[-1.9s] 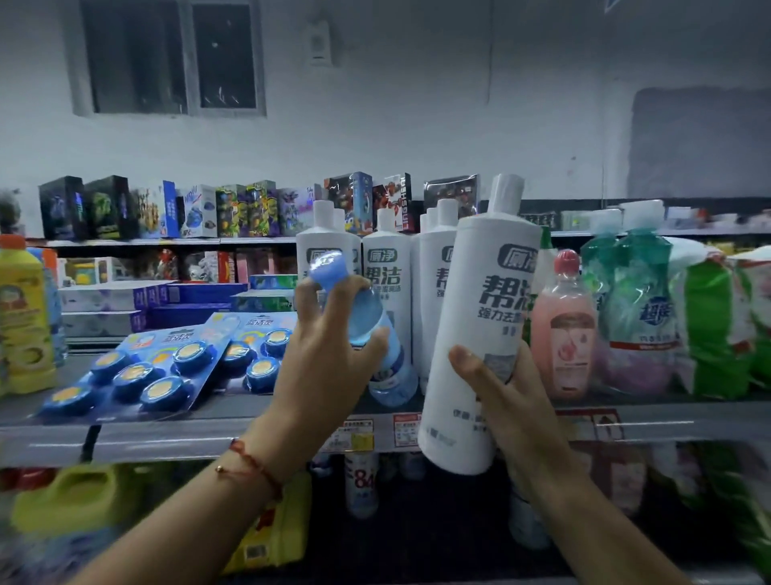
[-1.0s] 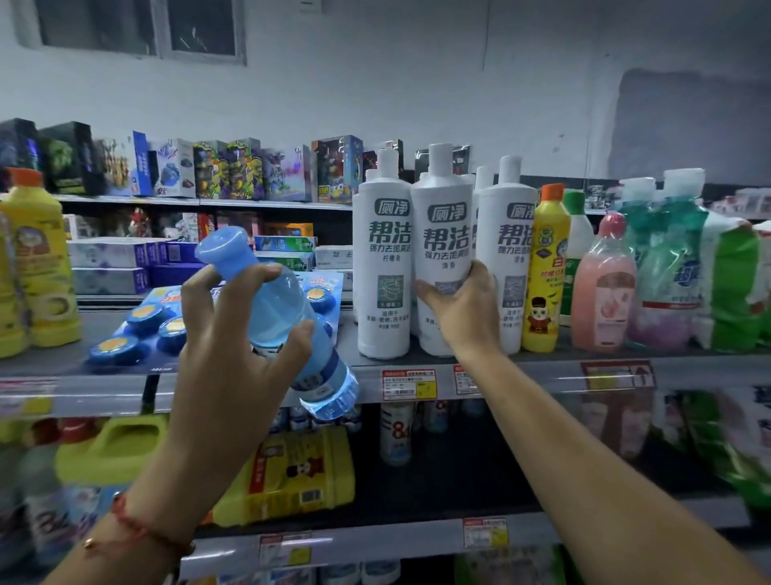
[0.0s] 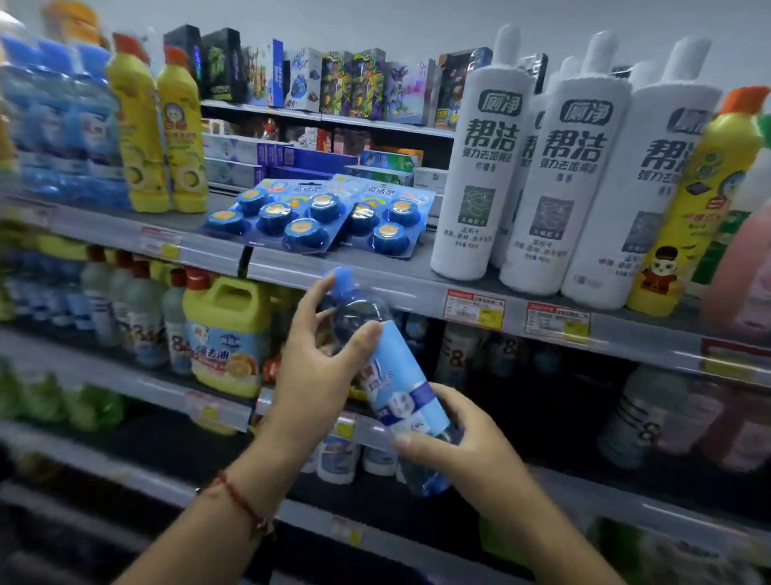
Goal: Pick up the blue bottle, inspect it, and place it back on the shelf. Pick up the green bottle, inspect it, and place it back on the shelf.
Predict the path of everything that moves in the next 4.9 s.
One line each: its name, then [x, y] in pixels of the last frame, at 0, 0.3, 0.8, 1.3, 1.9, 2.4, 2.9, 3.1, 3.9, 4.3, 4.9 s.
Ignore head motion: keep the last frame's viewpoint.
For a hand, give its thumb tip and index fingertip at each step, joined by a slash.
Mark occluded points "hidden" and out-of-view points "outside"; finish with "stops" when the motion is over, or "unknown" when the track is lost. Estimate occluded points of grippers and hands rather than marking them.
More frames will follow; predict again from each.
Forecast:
clear blue dish soap bottle: [392, 380] [369, 528] outside outside outside outside outside outside outside stops
left hand: [375, 325]/[337, 278] [323, 439]/[375, 468] [244, 567]/[218, 561] outside outside outside outside outside outside outside outside
right hand: [391, 438]/[396, 396] [404, 580]/outside outside outside outside outside outside outside outside outside outside

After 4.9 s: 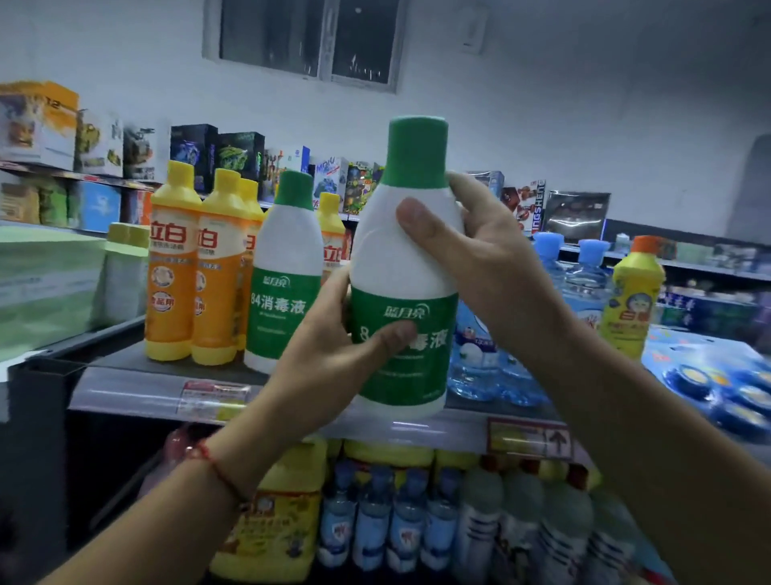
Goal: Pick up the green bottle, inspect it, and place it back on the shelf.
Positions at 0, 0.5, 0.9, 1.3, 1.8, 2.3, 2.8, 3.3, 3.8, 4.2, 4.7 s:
green and white 84 disinfectant bottle: [406, 271] outside outside outside outside outside outside outside outside outside outside
left hand: [408, 331]/[386, 280] outside/[586, 566] outside outside outside outside outside outside outside outside outside
right hand: [397, 209]/[399, 185] outside outside outside outside outside outside outside outside outside outside

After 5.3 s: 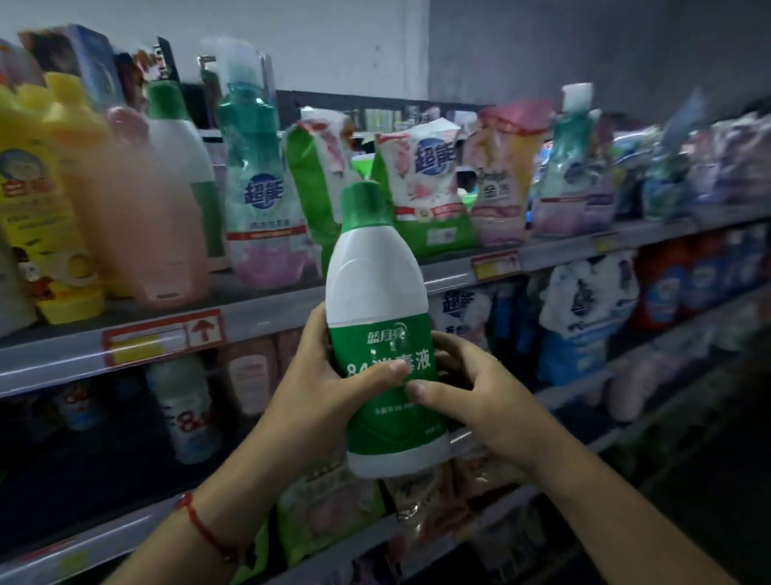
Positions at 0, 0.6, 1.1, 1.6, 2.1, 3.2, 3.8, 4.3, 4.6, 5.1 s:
green and white 84 disinfectant bottle: [382, 332] [593, 315] [198, 364] outside outside [159, 195] [154, 190] stops
pink bottle: [145, 215] [145, 215] [145, 215] [145, 215] [153, 225] [293, 333] outside outside [257, 556] [291, 406]
left hand: [403, 375]/[369, 303] [643, 358]/[574, 273] [255, 395]/[169, 322] outside outside [193, 248]/[101, 178] [213, 572]/[249, 557] outside/[247, 560] outside/[271, 559] [312, 448]/[298, 420]
right hand: [409, 387]/[411, 331] [632, 375]/[607, 322] [253, 412]/[228, 363] outside [85, 199]/[164, 181] [275, 310]/[292, 271] [237, 572]/[234, 555] outside outside/[296, 564] [308, 443]/[309, 417]

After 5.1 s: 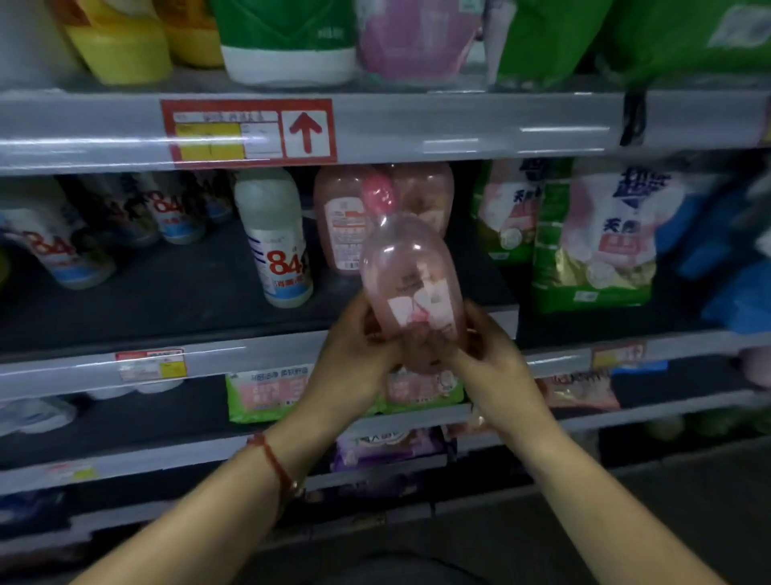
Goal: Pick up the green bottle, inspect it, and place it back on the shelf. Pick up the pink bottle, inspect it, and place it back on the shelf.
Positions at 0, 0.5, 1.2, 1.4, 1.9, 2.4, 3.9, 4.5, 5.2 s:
pink bottle: [411, 277] [437, 238] [427, 252] stops
yellow bottle with orange cap: [118, 39] [118, 39] [118, 39] [118, 39] [118, 39] outside hidden hidden outside
left hand: [426, 334]/[413, 297] [427, 279]/[418, 236] [330, 296]/[307, 211] [159, 200]/[97, 29] unknown
right hand: [425, 329]/[428, 297] [425, 291]/[434, 267] [415, 328]/[409, 216] [206, 219]/[186, 6] outside outside unknown

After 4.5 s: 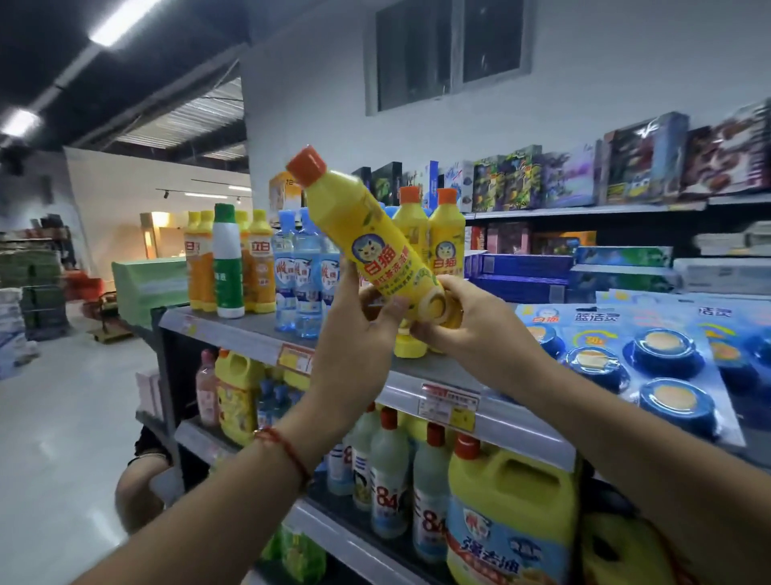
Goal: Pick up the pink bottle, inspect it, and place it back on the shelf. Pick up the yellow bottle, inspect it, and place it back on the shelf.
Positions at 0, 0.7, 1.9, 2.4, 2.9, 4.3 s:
yellow bottle with orange cap: [371, 241] [445, 270] hidden hidden hidden hidden
left hand: [402, 297]/[386, 254] [446, 310]/[424, 263] unknown
right hand: [405, 326]/[413, 297] [437, 326]/[438, 327] unknown

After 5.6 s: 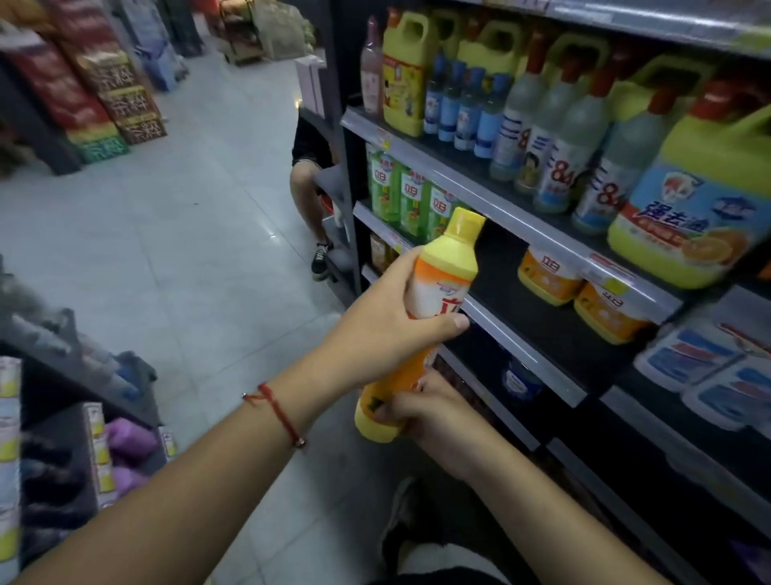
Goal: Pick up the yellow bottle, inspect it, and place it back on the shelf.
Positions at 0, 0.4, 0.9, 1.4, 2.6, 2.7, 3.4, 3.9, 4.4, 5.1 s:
orange bottle with yellow cap: [419, 326] [381, 157] outside outside outside outside outside outside hidden hidden
green and white 84 disinfectant bottle: hidden outside outside outside outside outside outside outside [614, 75] outside
left hand: [471, 314]/[449, 253] [385, 150]/[378, 156] outside outside outside outside outside outside [584, 32]/[672, 48] outside
right hand: [382, 417]/[374, 382] [398, 188]/[409, 158] outside outside outside outside outside outside [543, 123]/[551, 172] unknown

